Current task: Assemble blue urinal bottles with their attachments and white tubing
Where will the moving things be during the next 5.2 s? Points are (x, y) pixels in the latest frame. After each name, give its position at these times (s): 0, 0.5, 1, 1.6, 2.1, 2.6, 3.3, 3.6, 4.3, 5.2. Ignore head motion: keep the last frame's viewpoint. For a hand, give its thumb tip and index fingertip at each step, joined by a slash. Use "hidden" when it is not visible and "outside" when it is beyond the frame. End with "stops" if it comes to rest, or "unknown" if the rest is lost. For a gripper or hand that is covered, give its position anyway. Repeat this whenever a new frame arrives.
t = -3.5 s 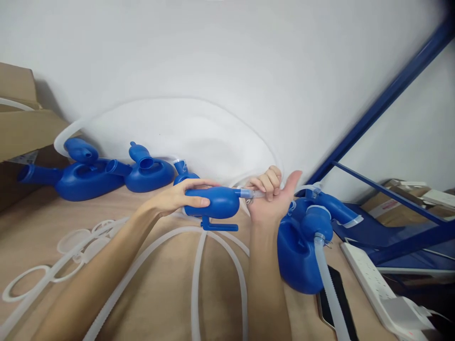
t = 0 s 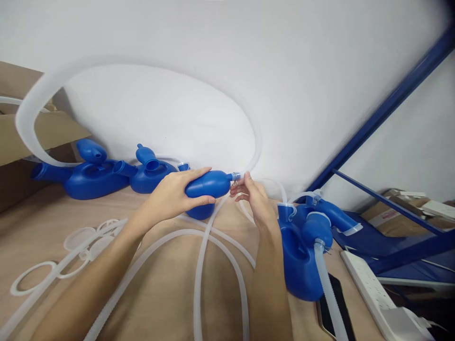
blue funnel attachment with handle: (210, 185) (252, 174) (299, 175) (233, 206) (217, 210) (218, 209) (311, 168) (291, 164) (248, 170) (216, 189)
white corrugated tube: (114, 59) (182, 99) (220, 98) (157, 43) (161, 113) (152, 119) (240, 79) (237, 67) (183, 93) (142, 86)
translucent white lid with loop: (125, 230) (125, 230) (125, 230) (125, 230) (125, 230) (125, 230) (125, 230) (128, 230) (143, 216) (188, 190)
left hand: (219, 198)/(210, 167) (198, 176)/(194, 161) unknown
right hand: (242, 172)/(231, 186) (266, 168)/(258, 169) (325, 177)/(300, 173) (244, 208)/(238, 185) (221, 218)/(219, 197) (225, 218)/(224, 195) (345, 181)/(313, 163) (311, 173)/(305, 160) (268, 166)/(254, 165) (225, 180)/(218, 175)

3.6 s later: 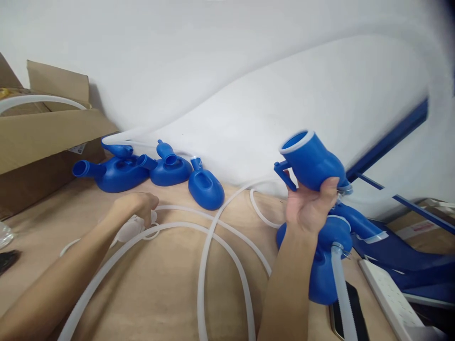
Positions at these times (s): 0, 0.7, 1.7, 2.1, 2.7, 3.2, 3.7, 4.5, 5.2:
blue funnel attachment with handle: (313, 163) (265, 168) (234, 184) (236, 182) (236, 171) (236, 171) (234, 174) (235, 171) (193, 144)
white corrugated tube: (263, 64) (206, 91) (173, 85) (172, 79) (181, 86) (199, 78) (202, 72) (194, 86) (183, 26)
translucent white lid with loop: (149, 217) (163, 205) (208, 182) (213, 178) (217, 160) (214, 159) (211, 163) (215, 162) (169, 152)
left hand: (151, 227)/(153, 211) (158, 211)/(163, 200) (208, 198)/(214, 167) (213, 196)/(219, 161) (217, 190)/(215, 194) (215, 186)/(214, 182) (212, 189)/(218, 185) (218, 189)/(217, 187) (191, 163)/(176, 137)
right hand: (335, 172)/(328, 159) (287, 165)/(272, 163) (243, 175)/(236, 171) (248, 171)/(240, 171) (250, 165)/(243, 167) (247, 168)/(246, 164) (243, 177)/(247, 168) (248, 165)/(243, 165) (215, 179)/(221, 169)

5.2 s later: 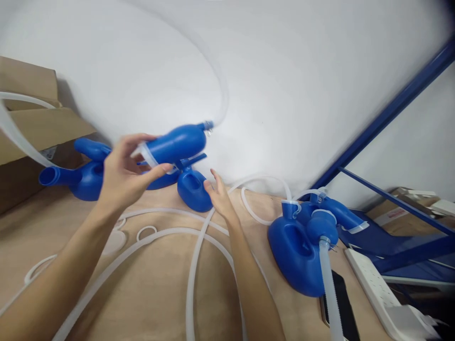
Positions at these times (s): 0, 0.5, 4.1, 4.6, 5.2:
blue funnel attachment with handle: (176, 145) (189, 174) hidden hidden (246, 184)
white corrugated tube: (153, 11) (134, 116) (188, 133) (213, 177) (213, 177)
translucent white lid with loop: (146, 154) (175, 176) hidden hidden (233, 189)
blue urinal bottle: (195, 190) (192, 197) hidden hidden (234, 204)
white plastic ring: (146, 234) (146, 234) (146, 234) (146, 234) (159, 229)
left hand: (174, 165)/(157, 138) (189, 182)/(186, 166) (201, 219)/(211, 212) unknown
right hand: (204, 181)/(210, 170) (193, 203)/(200, 183) unknown

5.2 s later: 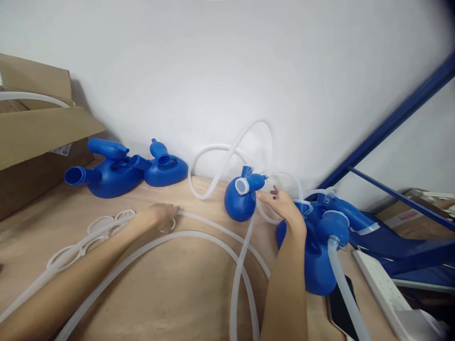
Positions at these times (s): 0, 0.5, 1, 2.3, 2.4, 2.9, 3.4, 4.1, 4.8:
white plastic ring: (168, 224) (139, 160) (136, 161) (164, 179) (164, 179) (164, 181) (164, 182) (157, 187) (157, 187)
blue urinal bottle: (166, 172) (166, 172) (165, 172) (192, 206) (192, 206) (192, 206) (190, 207) (187, 210) (187, 210)
blue funnel attachment with handle: (159, 152) (159, 152) (160, 152) (189, 184) (190, 184) (189, 184) (191, 185) stops
left hand: (166, 230)/(175, 220) (144, 162)/(138, 152) (141, 163)/(136, 163) (178, 181)/(176, 178) (179, 182)/(177, 179) (175, 182)/(179, 178) (177, 185)/(178, 181) (128, 227)/(132, 219) (138, 228)/(139, 223)
right hand: (256, 193)/(272, 184) (263, 191)/(274, 184) (261, 192)/(269, 184) (192, 203)/(200, 185) (192, 203)/(200, 186) (194, 207)/(200, 187) (191, 211)/(206, 172) (189, 201)/(186, 180) (191, 199)/(188, 180)

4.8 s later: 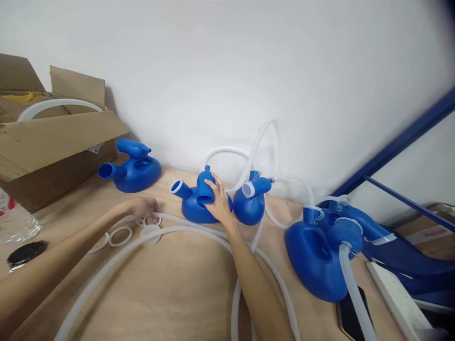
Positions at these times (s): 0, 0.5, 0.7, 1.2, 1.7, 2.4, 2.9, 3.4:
blue funnel attachment with handle: (205, 187) (207, 187) (206, 188) (208, 186) (223, 190) (217, 192) (214, 200) (220, 195)
white plastic ring: (151, 219) (165, 187) (171, 173) (182, 179) (175, 167) (208, 187) (214, 183) (206, 177)
right hand: (204, 198)/(203, 180) (203, 197)/(205, 178) (205, 199)/(204, 181) (206, 198)/(206, 179) (207, 198)/(213, 184) (200, 199)/(211, 180) (197, 204)/(211, 186) (242, 173)/(217, 170)

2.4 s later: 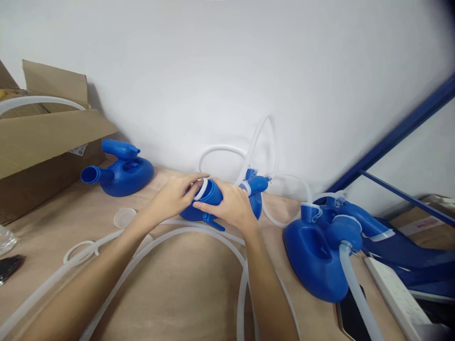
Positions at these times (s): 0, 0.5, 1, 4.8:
blue funnel attachment with handle: (211, 194) (208, 203) (214, 198) (325, 187)
white plastic ring: (201, 189) (207, 185) (198, 178) (312, 163)
white corrugated tube: (185, 229) (185, 229) (185, 229) (232, 167)
left hand: (202, 181)/(209, 182) (211, 185)/(218, 177) (205, 180)/(209, 170) unknown
right hand: (193, 202)/(205, 181) (189, 208)/(204, 188) (236, 173)/(210, 170) (347, 183)/(339, 183)

